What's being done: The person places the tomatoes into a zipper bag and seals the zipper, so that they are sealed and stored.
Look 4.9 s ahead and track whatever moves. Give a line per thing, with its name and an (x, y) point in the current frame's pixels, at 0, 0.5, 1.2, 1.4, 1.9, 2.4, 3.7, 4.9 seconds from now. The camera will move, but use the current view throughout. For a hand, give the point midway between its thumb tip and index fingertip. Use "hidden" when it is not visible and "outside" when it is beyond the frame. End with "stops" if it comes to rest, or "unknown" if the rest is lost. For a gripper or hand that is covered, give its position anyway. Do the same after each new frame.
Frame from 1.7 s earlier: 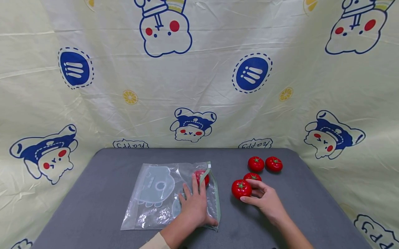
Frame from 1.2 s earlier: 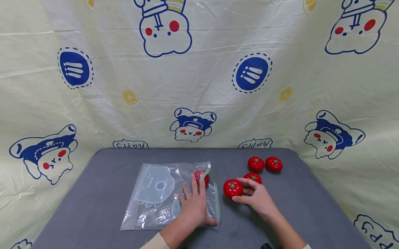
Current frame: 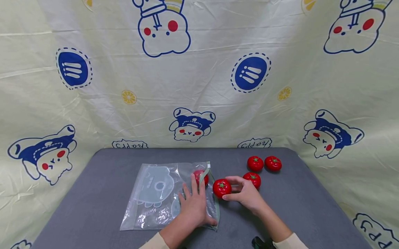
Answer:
red tomato: (222, 188) (218, 188) (215, 187) (215, 187) (212, 186) (210, 186) (203, 183) (200, 182)
red tomato: (200, 178) (200, 178) (200, 178) (199, 177) (197, 176) (194, 176) (186, 174) (185, 174)
right hand: (230, 185) (226, 185) (224, 185) (225, 185) (222, 184) (221, 184) (217, 182) (225, 181)

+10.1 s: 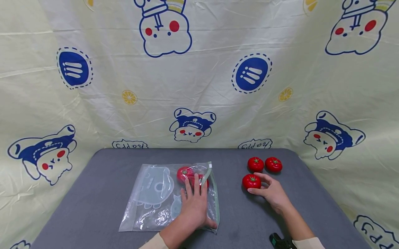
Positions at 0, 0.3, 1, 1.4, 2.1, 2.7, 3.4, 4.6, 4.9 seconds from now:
red tomato: (252, 183) (251, 183) (247, 185) (245, 185) (236, 187) (230, 187) (223, 189) (217, 190) (216, 190)
right hand: (257, 179) (256, 180) (252, 181) (250, 181) (244, 183) (238, 184) (231, 185) (225, 188) (225, 188)

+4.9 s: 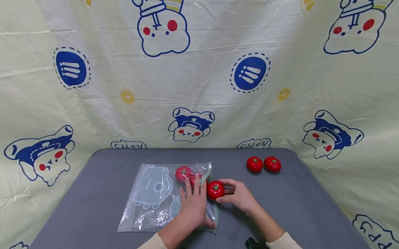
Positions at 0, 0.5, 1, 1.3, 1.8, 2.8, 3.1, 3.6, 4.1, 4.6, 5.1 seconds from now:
red tomato: (197, 182) (194, 182) (192, 182) (191, 181) (188, 181) (182, 184) stops
red tomato: (215, 190) (213, 189) (211, 189) (210, 188) (208, 188) (201, 187) stops
red tomato: (183, 174) (181, 173) (179, 173) (178, 173) (176, 172) (172, 172) stops
right hand: (224, 188) (222, 187) (221, 186) (220, 186) (219, 185) (217, 185) (223, 183) (236, 175) (249, 168) (259, 161) (273, 155)

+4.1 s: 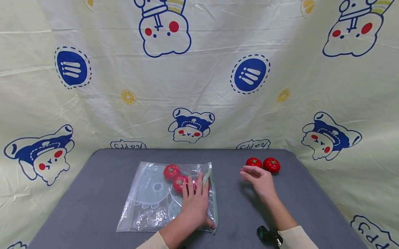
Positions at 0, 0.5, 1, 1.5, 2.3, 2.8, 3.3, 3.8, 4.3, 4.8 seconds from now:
right hand: (248, 169) (258, 162) (272, 156) (277, 156) (278, 160) (278, 160) (278, 161) (278, 161) (278, 164) (278, 168)

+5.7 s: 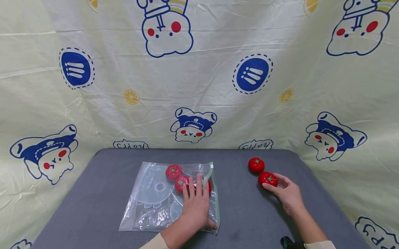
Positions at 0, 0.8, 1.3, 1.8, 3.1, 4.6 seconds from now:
red tomato: (203, 187) (203, 187) (203, 187) (203, 187) (203, 187) (197, 180)
red tomato: (267, 181) (255, 186) (246, 189) (236, 191) (220, 195) (211, 192)
right hand: (273, 177) (261, 182) (253, 185) (244, 187) (230, 192) (221, 189)

